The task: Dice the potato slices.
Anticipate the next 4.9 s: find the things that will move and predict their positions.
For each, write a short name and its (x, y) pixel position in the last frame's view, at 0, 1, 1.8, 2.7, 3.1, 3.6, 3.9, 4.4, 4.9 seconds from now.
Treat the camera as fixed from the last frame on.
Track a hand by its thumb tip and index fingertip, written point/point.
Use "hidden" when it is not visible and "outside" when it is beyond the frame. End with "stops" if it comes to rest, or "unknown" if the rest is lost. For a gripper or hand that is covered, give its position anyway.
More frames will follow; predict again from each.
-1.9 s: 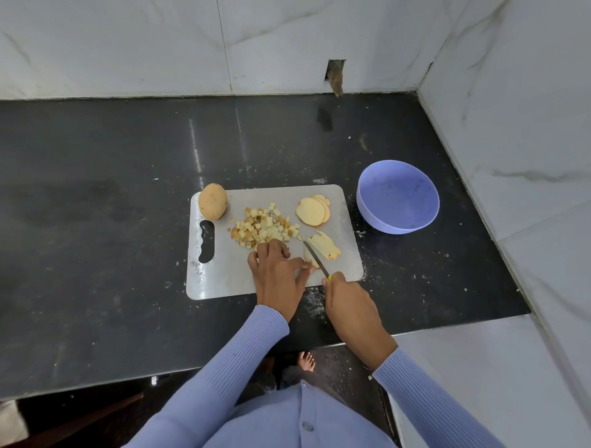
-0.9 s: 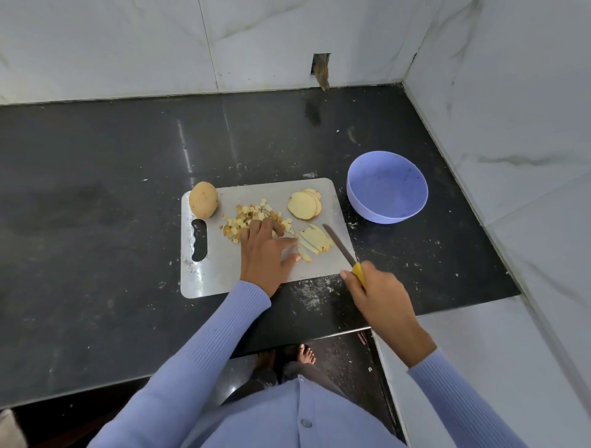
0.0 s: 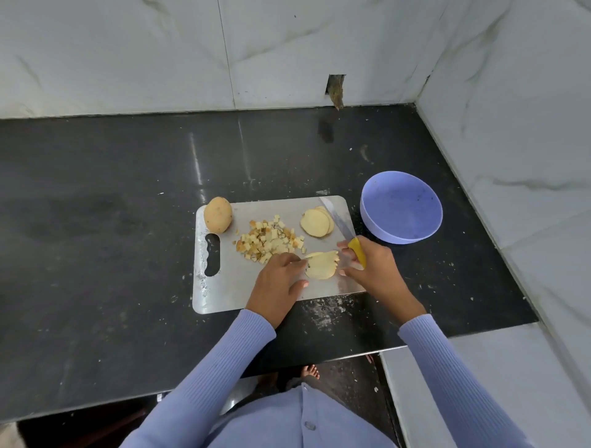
yellow-handled knife: (347, 234) (357, 235) (337, 274) (336, 273) (347, 297) (343, 286) (332, 277) (348, 302) (335, 279)
left hand: (302, 279)/(303, 259) (319, 283)/(316, 265) (324, 277)/(321, 268) (321, 278)/(316, 268) (321, 280)/(319, 274) (318, 283)/(315, 275) (318, 280)/(314, 276) (318, 277)/(315, 276) (317, 282)/(316, 278)
right hand: (341, 262)/(343, 250) (343, 254)/(350, 257) (339, 286)/(345, 292) (339, 283)/(344, 291) (350, 310)/(356, 318) (344, 296)/(348, 303) (334, 284)/(338, 292) (350, 315)/(354, 321) (337, 287)/(342, 295)

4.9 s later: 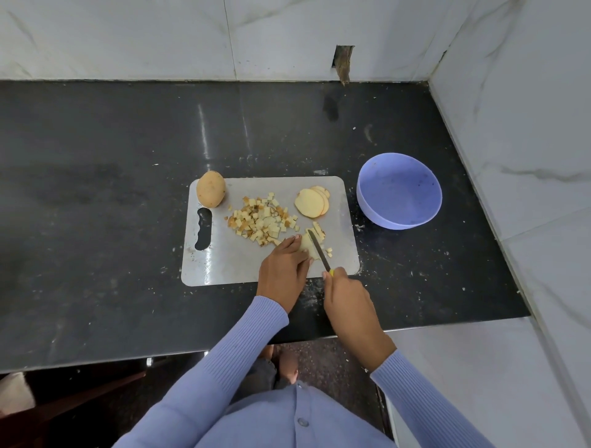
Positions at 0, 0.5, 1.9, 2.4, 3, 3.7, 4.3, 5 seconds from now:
yellow-handled knife: (324, 260) (321, 264) (324, 282) (333, 279) (312, 264) (330, 285) (314, 211) (330, 213)
potato slice cut into strips: (312, 244) (313, 241) (310, 242) (310, 242) (312, 241) (312, 241) (303, 240) (299, 237)
left hand: (307, 263)/(306, 259) (307, 256)/(306, 248) (297, 259)/(297, 258) (296, 261)/(296, 258) (295, 259)/(293, 258) (289, 252)/(287, 251) (268, 252)/(274, 243) (297, 252)/(299, 244)
right hand: (325, 269)/(330, 277) (322, 273)/(327, 280) (325, 292)/(331, 299) (333, 289)/(336, 299) (313, 272)/(318, 279) (334, 294)/(339, 301) (306, 249)/(315, 231) (315, 265)/(331, 242)

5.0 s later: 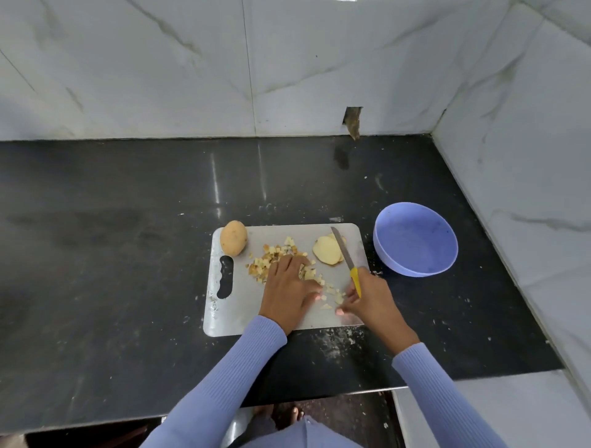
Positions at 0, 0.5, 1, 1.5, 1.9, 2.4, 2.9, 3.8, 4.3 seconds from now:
yellow-handled knife: (349, 260) (352, 252) (341, 237) (365, 249) (368, 255) (381, 281) (362, 310) (373, 336) (356, 305)
round potato slice: (327, 249) (327, 249) (327, 249) (332, 251) (331, 249) (341, 297) stops
left hand: (317, 299)/(320, 292) (297, 280)/(300, 274) (300, 273)/(305, 266) (343, 256)/(327, 229) (337, 264)/(326, 243) (349, 310)/(344, 287) (343, 309)/(338, 296) (349, 299)/(344, 282) (338, 314)/(331, 305)
right hand: (335, 313)/(351, 290) (339, 284)/(347, 281) (327, 267)/(335, 263) (350, 277)/(361, 276) (353, 281)/(363, 278) (378, 293)/(376, 308) (366, 321)/(368, 330) (370, 351)/(375, 353) (358, 315)/(364, 324)

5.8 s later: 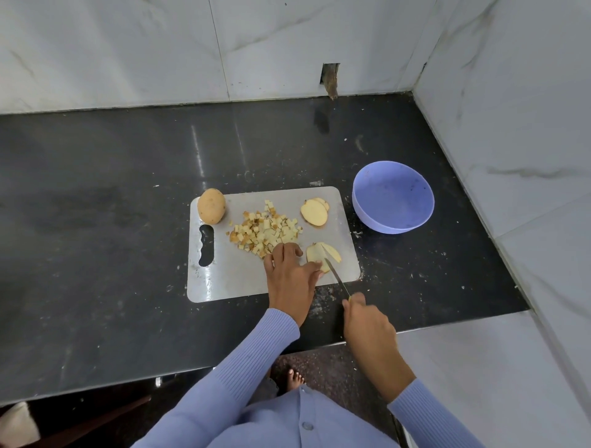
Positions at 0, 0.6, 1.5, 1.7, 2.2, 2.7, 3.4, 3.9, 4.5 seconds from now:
yellow-handled knife: (343, 285) (345, 291) (332, 264) (337, 270) (329, 265) (349, 294) (325, 268) (342, 292) (326, 272)
right hand: (344, 298)/(349, 303) (346, 302)/(351, 307) (334, 272)/(340, 280) (338, 278)/(344, 286) (331, 272)/(337, 279) (351, 304)/(355, 310) (329, 277)/(333, 282) (345, 302)/(350, 309) (330, 277)/(336, 285)

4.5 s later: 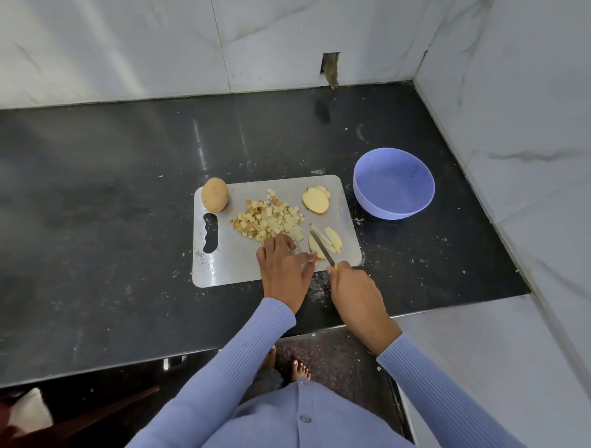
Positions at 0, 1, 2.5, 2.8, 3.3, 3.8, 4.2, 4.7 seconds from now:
yellow-handled knife: (328, 257) (345, 283) (326, 217) (345, 214) (343, 212) (352, 235) (342, 244) (345, 264)
left hand: (311, 262)/(310, 256) (309, 260)/(308, 256) (308, 249)/(311, 225) (313, 245)/(312, 218) (320, 244)/(318, 220) (328, 240)/(331, 223) (324, 244)/(323, 237) (327, 237)/(326, 228)
right hand: (331, 261)/(337, 270) (347, 292)/(352, 297) (322, 255)/(331, 235) (335, 251)/(344, 234) (336, 241)/(340, 230) (349, 244)/(353, 259) (343, 252)/(348, 264) (346, 276)/(351, 285)

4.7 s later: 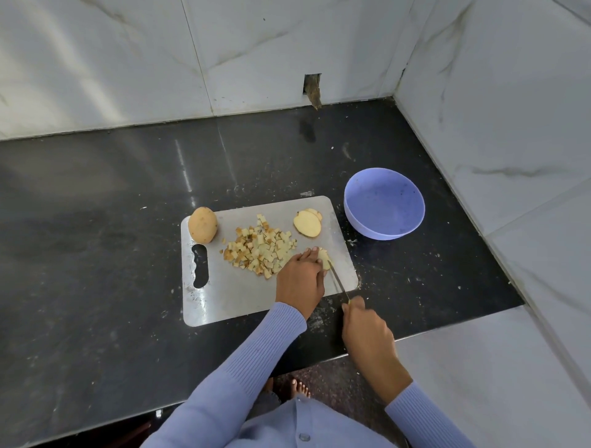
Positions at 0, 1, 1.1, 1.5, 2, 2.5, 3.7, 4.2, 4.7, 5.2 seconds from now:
yellow-handled knife: (342, 289) (330, 267) (333, 277) (345, 289) (326, 268) (331, 278) (321, 271) (337, 301) (324, 280) (328, 295)
left hand: (322, 261)/(320, 252) (317, 278)/(314, 272) (317, 279)/(314, 274) (319, 267)/(316, 260) (314, 276)/(313, 272) (317, 265)/(316, 260) (312, 275)/(310, 275) (311, 273)/(309, 274) (304, 272)/(302, 272) (305, 271)/(303, 275)
right hand: (344, 302)/(350, 310) (331, 278)/(338, 286) (335, 289)/(340, 295) (346, 302)/(353, 314) (327, 277)/(334, 285) (334, 292)/(339, 295) (325, 283)/(330, 287) (340, 311)/(345, 318) (327, 286)/(333, 295) (330, 306)/(336, 312)

